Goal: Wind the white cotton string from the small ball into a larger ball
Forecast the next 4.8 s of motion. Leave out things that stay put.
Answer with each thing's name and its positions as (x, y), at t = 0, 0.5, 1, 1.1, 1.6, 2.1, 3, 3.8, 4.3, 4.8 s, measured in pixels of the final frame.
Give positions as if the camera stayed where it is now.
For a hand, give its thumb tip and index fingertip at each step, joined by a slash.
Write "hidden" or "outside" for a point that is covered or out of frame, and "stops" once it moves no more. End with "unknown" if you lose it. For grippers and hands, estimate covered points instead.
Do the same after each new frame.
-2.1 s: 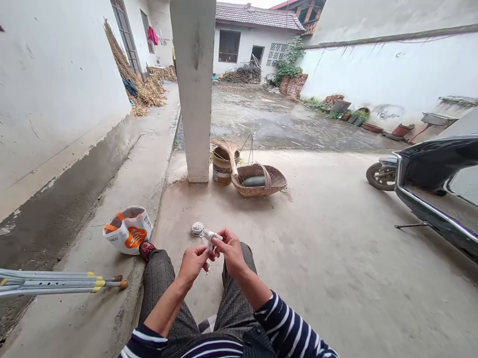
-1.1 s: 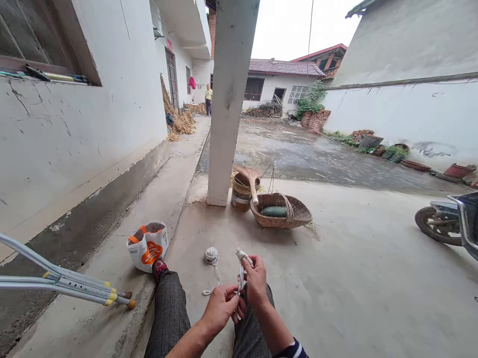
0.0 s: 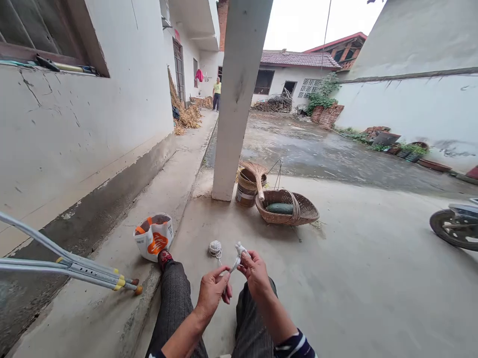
small wound bundle of white string: (242, 251) (243, 244) (248, 246) (250, 248) (244, 253) (237, 266) (230, 288) (238, 272) stops
left hand: (233, 271)/(235, 270) (243, 274)/(242, 272) (238, 270)/(237, 274) (236, 269)/(235, 270) (245, 276)/(240, 288) (238, 262)/(235, 272) (233, 266)/(231, 265) (241, 272)/(237, 280) (236, 282)/(235, 288) (240, 277)/(238, 287)
right hand: (242, 250)/(245, 255) (242, 243)/(247, 248) (248, 245)/(252, 250) (249, 246)/(253, 251) (245, 252)/(247, 256) (240, 267)/(239, 272) (232, 289)/(231, 284) (238, 273)/(236, 269) stops

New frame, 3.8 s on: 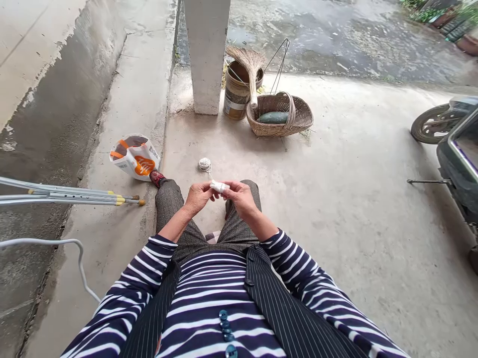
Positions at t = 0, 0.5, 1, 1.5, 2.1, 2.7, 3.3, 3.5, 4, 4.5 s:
small wound bundle of white string: (219, 187) (216, 189) (216, 187) (215, 185) (229, 177) (229, 179) (228, 184) (223, 189) (215, 195) (215, 193)
left hand: (222, 187)/(219, 193) (218, 195)/(217, 200) (221, 191)/(220, 199) (219, 191)/(218, 199) (219, 191)/(220, 194) (220, 185)/(221, 180) (224, 186)/(222, 194) (224, 190)/(220, 198) (222, 201)/(219, 205) (221, 204)/(218, 209)
right hand: (219, 188)/(217, 185) (219, 190)/(217, 188) (219, 189)/(217, 186) (217, 193)/(215, 184) (228, 180)/(228, 177) (229, 181)/(229, 178) (228, 186)/(226, 183) (224, 192)/(223, 188) (217, 197)/(218, 192) (216, 196)/(217, 193)

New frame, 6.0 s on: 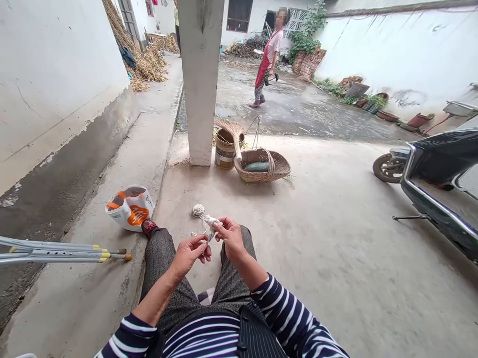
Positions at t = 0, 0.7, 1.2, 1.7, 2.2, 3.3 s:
small wound bundle of white string: (212, 222) (210, 220) (208, 225) (207, 224) (205, 226) (202, 227)
left hand: (211, 243)/(211, 241) (212, 241)/(212, 246) (210, 244)/(209, 249) stops
right hand: (212, 224)/(215, 224) (211, 222)/(214, 223) (207, 225)/(210, 226) (207, 225)/(210, 226) (205, 227)/(208, 227) (202, 228)/(205, 229)

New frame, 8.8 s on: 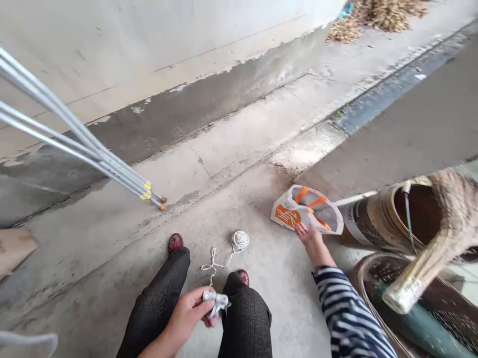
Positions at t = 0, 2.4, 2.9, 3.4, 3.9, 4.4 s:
small wound bundle of white string: (216, 301) hidden hidden hidden hidden outside
pair of aluminium crutches with yellow pads: (63, 134) outside outside outside outside outside
left hand: (218, 300)/(217, 306) outside outside unknown

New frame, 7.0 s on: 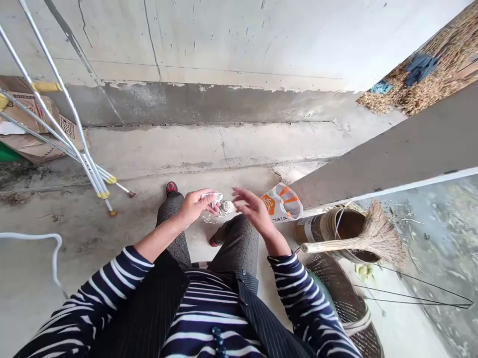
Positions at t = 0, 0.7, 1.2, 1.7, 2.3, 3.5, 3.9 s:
small wound bundle of white string: (215, 198) (195, 187) (206, 188) (217, 180) (215, 187) (203, 198) (195, 211)
left hand: (219, 196)/(221, 196) (192, 204)/(195, 202) (192, 214)/(188, 228) (196, 210)/(194, 213) (203, 208)/(199, 220) (194, 215)/(189, 224) (198, 201)/(196, 209)
right hand: (236, 205)/(235, 192) (190, 191)/(196, 188) (204, 188)/(203, 188) (214, 181)/(219, 179) (215, 188)/(213, 188) (207, 199)/(203, 199) (194, 216)/(203, 204)

